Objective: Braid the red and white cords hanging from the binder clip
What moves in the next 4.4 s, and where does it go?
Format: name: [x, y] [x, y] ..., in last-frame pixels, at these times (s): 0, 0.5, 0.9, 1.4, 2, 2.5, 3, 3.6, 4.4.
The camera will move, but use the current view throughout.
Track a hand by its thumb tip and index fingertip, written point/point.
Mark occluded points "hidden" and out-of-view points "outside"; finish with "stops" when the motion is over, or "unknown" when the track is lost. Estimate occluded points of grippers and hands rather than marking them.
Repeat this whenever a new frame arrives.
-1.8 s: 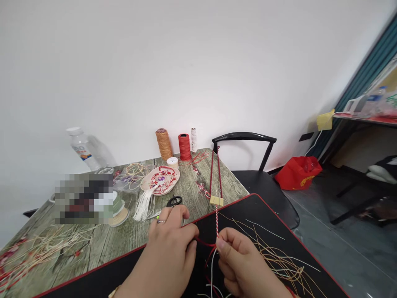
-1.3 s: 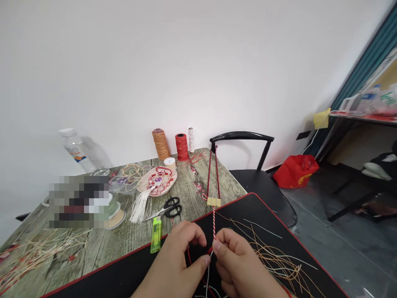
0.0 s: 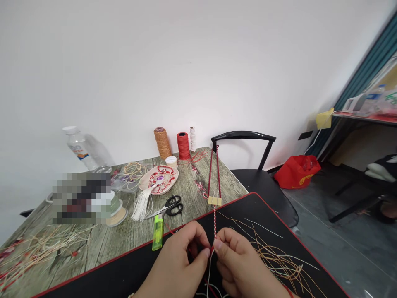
red and white braided cords: [215, 236] [215, 236] [215, 236] [216, 236] [214, 237] [215, 235] [213, 237] [212, 240] [207, 238]
left hand: [205, 251]/[208, 250] [202, 247]/[206, 249] [198, 254]/[211, 260] [204, 253]/[204, 259] unknown
right hand: [212, 236]/[219, 248] [211, 237]/[219, 248] [212, 237]/[218, 249] [211, 236]/[220, 247] [209, 239]/[216, 251] [210, 236]/[215, 247] [208, 240]/[217, 249] [213, 255]/[214, 247] [223, 254]/[214, 266]

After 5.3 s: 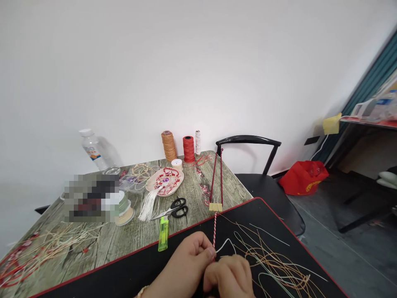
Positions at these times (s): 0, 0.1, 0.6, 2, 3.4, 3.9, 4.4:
left hand: [217, 252]/[212, 255] [216, 250]/[213, 255] [220, 243]/[213, 253] [209, 250]/[215, 256] unknown

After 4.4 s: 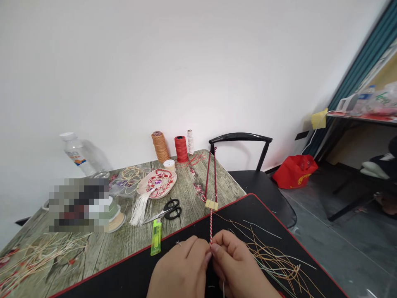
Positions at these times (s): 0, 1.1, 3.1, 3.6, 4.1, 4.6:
left hand: [202, 254]/[206, 264] [213, 251]/[209, 260] [213, 244]/[206, 255] [213, 253]/[214, 252] [209, 257]/[219, 249] [211, 257]/[219, 250]
right hand: [207, 242]/[214, 250] [210, 252]/[209, 250] [211, 268]/[213, 264] [214, 253]/[217, 255] [213, 254]/[216, 259] [209, 250]/[214, 263]

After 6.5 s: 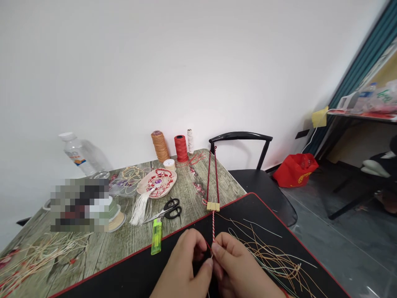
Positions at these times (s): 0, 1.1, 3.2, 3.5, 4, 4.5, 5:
left hand: [206, 262]/[207, 259] [209, 255]/[213, 268] [214, 241]/[208, 255] [217, 249]/[211, 260] [211, 254]/[220, 253] [213, 258]/[220, 265] [210, 254]/[219, 259]
right hand: [209, 242]/[217, 254] [209, 254]/[212, 251] [216, 276]/[215, 268] [212, 259]/[213, 251] [215, 257]/[215, 261] [210, 261]/[214, 266] [206, 247]/[214, 259]

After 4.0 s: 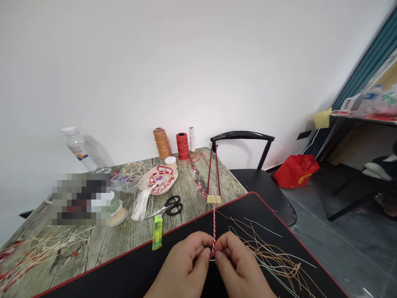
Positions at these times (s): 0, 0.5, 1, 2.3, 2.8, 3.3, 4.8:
left hand: [212, 251]/[221, 250] [214, 255]/[221, 261] [211, 250]/[220, 256] [199, 261]/[202, 271] [211, 295]/outside outside [203, 253]/[207, 262]
right hand: [215, 254]/[216, 257] [211, 258]/[215, 262] [207, 243]/[215, 255] [204, 248]/[214, 256] [204, 248]/[214, 258] [208, 242]/[216, 253] [211, 252]/[210, 245]

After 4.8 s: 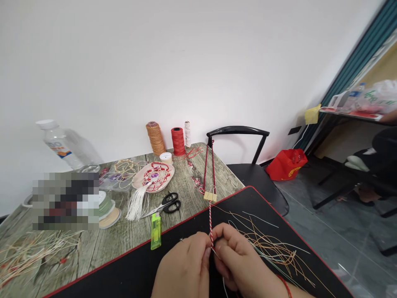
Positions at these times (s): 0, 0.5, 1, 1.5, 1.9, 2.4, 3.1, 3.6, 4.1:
left hand: [204, 250]/[209, 258] [213, 250]/[211, 258] [213, 242]/[210, 256] [215, 246]/[210, 256] [215, 245]/[211, 254] [214, 242]/[206, 252] [217, 240]/[210, 252] [216, 257]/[219, 256] [214, 259]/[221, 259]
right hand: [213, 249]/[211, 241] [209, 253]/[208, 247] [225, 245]/[220, 259] [217, 264]/[217, 268] [224, 256]/[222, 262] [215, 276]/[209, 283] [215, 262]/[214, 249] [219, 259]/[217, 255] [217, 256]/[217, 262]

